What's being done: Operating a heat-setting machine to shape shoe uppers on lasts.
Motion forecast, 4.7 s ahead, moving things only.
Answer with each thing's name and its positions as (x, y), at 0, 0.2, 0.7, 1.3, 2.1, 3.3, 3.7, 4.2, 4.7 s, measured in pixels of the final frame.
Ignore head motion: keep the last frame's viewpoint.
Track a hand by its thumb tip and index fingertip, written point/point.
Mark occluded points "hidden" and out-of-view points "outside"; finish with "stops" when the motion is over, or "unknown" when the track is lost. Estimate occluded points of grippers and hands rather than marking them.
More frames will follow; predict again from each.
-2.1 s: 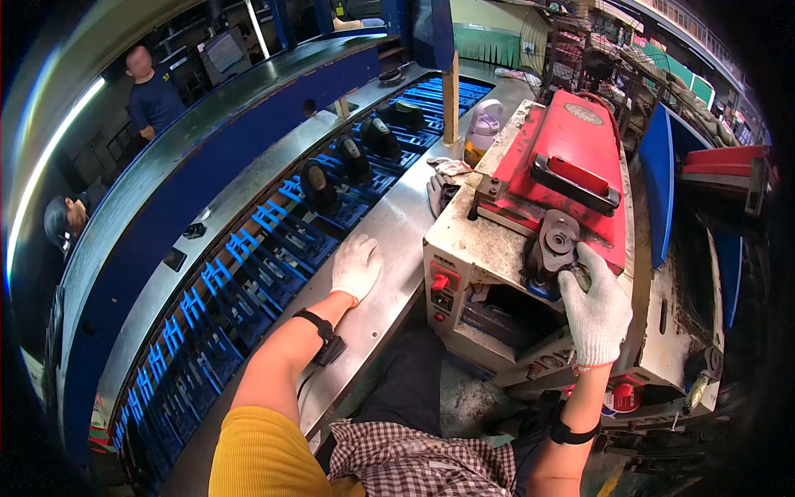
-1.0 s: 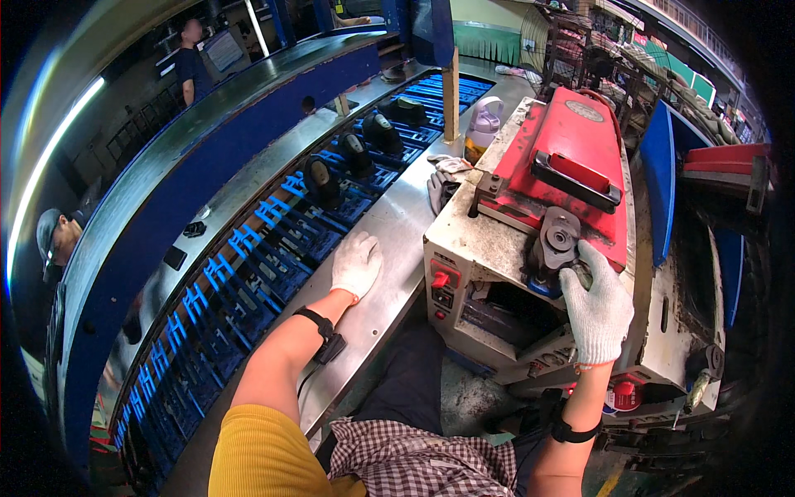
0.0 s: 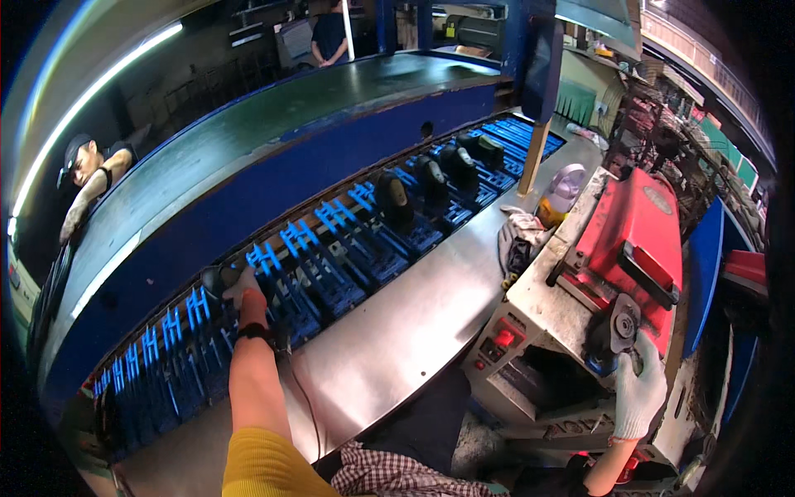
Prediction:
red press lid with black handle: (745, 276) (745, 276) (745, 276) (745, 276) hidden (722, 346) stops
black shoe on last: (221, 281) (207, 285) (440, 308) (721, 387) (731, 354) hidden hidden hidden hidden
left hand: (236, 263)/(216, 289) (232, 274)/(227, 279) (354, 337)/(396, 296) (756, 328)/(756, 254) unknown
right hand: (624, 359)/(642, 333) (623, 357)/(643, 331) (596, 389)/(628, 344) (737, 388)/(736, 369) (714, 383)/(723, 362) (703, 437)/(713, 429) (610, 352)/(625, 320) (604, 349)/(621, 315) unknown

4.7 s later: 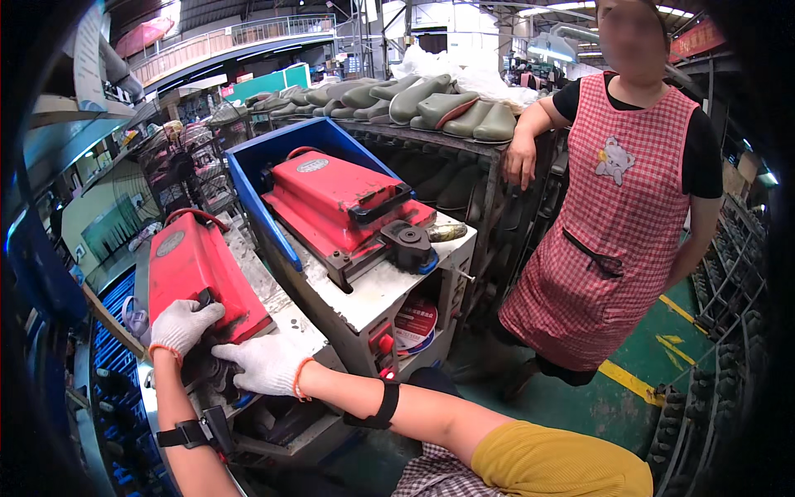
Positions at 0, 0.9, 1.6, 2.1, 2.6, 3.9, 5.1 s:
red press lid with black handle: (196, 273) (196, 273) (196, 273) (188, 283) (189, 280) (132, 208) (132, 208)
black shoe on last: hidden hidden hidden hidden (195, 348) (151, 462) (125, 450)
left hand: (218, 309)/(202, 328) (217, 312)/(200, 327) (220, 311)/(202, 327) (225, 311)/(209, 318) (182, 268)/(168, 257) (141, 464)/(145, 456) (203, 484)/(184, 477)

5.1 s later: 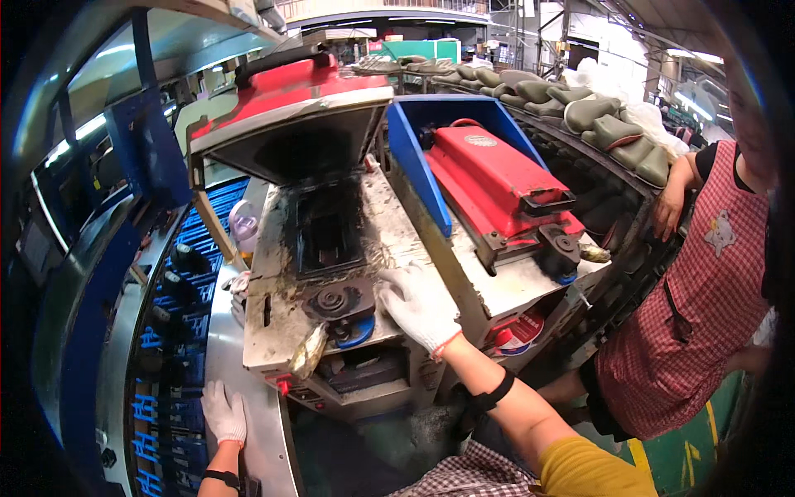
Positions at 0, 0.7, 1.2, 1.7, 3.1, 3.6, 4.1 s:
left hand: (237, 398)/(220, 384) (227, 395)/(221, 387) (226, 396)/(221, 387) (228, 394)/(220, 386) (234, 391)/(223, 383) (145, 480)/outside outside/(142, 496)
right hand: (386, 293)/(385, 279) (385, 290)/(382, 277) (386, 291)/(382, 278) (383, 292)/(380, 279) (393, 286)/(396, 268) (418, 271)/(409, 256) (391, 283)/(386, 270)

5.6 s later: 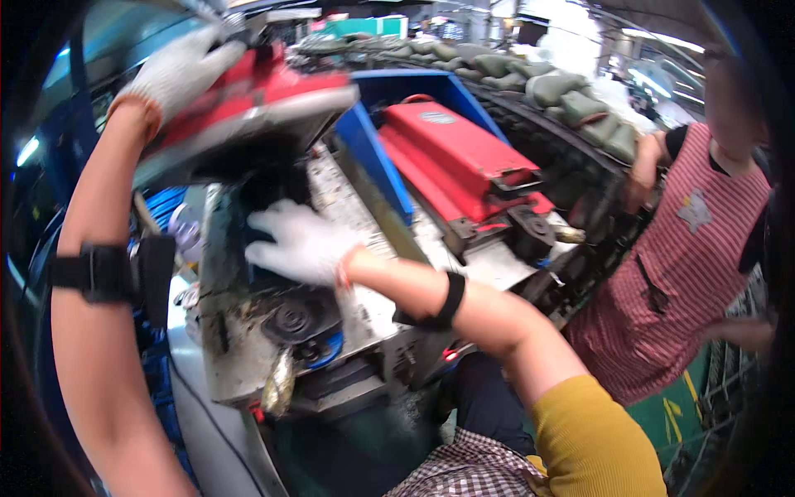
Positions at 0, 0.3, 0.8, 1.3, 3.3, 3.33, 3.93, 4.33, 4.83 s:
red press lid with black handle: (248, 109) (277, 199) (290, 209) (286, 211) (272, 199) stops
red press lid with black handle: (460, 155) (460, 155) (460, 155) (460, 155) (513, 58) (465, 71) stops
black cam latch with taped lever: (291, 328) (291, 328) (291, 325) (311, 323) (300, 322) stops
black shoe on last: hidden hidden hidden hidden (487, 172) (492, 174) (252, 360) (160, 415) (129, 364)
left hand: (235, 55)/(223, 48) (276, 184)/(258, 203) (308, 259)/(287, 267) (305, 259)/(281, 265) (495, 81)/(450, 47) (490, 91)/(437, 64) (251, 410)/(264, 374) (147, 401)/(152, 403) (140, 384)/(121, 384)
right hand: (259, 251)/(266, 223) (324, 382)/(309, 375) (280, 385)/(253, 390) (364, 334)/(345, 337) (492, 149)/(485, 163) (506, 148)/(495, 170) (374, 356)/(339, 302) (369, 305)/(352, 296) (335, 325)/(336, 312)

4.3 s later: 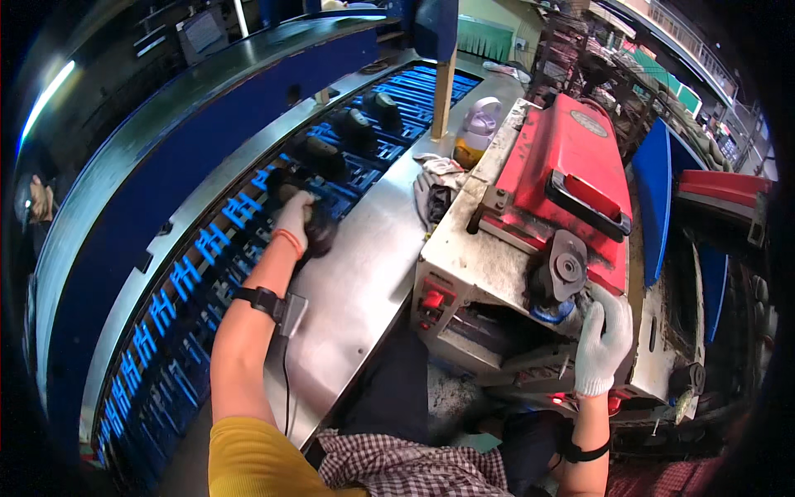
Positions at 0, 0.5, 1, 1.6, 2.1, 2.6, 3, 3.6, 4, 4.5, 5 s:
black shoe on last: (304, 214) (262, 193) stops
left hand: (307, 195)/(308, 201) (310, 180)/(288, 164) (594, 224)/(596, 196) (613, 233)/(577, 211) (607, 234)/(577, 210) (616, 245)/(589, 212) (614, 238)/(576, 218) (614, 238)/(575, 214) (609, 239)/(576, 231) (608, 201)/(578, 221) (601, 232)/(575, 227)
right hand: (598, 306)/(597, 289) (572, 296)/(578, 288) (555, 291)/(565, 286) (557, 291)/(568, 284) (549, 289)/(567, 281) (563, 295)/(577, 290) (557, 294)/(568, 284) (558, 290)/(566, 279) (556, 293)/(562, 290) (558, 275)/(549, 285) (564, 268)/(553, 289)

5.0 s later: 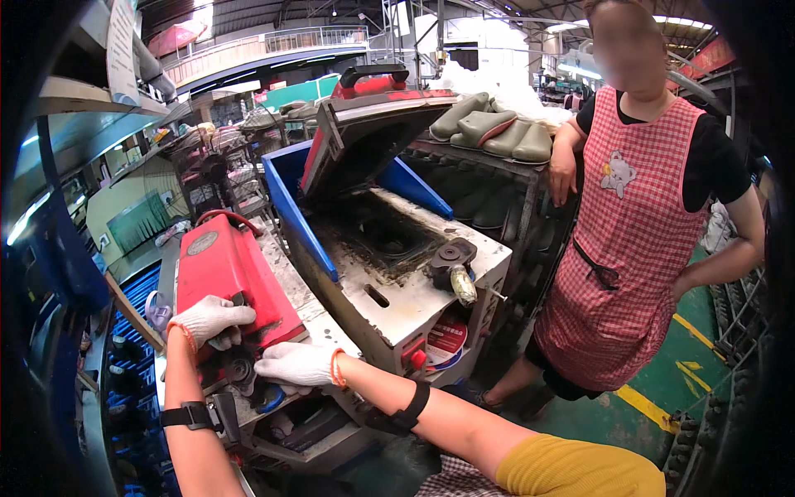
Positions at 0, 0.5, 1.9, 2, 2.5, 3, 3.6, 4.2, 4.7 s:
red press lid with black handle: (370, 128) (370, 128) (370, 128) (370, 128) (370, 128) (370, 128) (374, 118) (399, 181) (381, 203)
black shoe on last: hidden hidden hidden hidden outside (374, 245) (380, 228) (404, 235) hidden
right hand: (254, 365)/(273, 377) (264, 385)/(273, 374) (277, 372)/(288, 372) (279, 372)/(290, 371) (272, 423)/(251, 397) (405, 236)/(363, 240) (373, 240)/(375, 210) (432, 293)/(424, 264) (482, 282)/(472, 269)

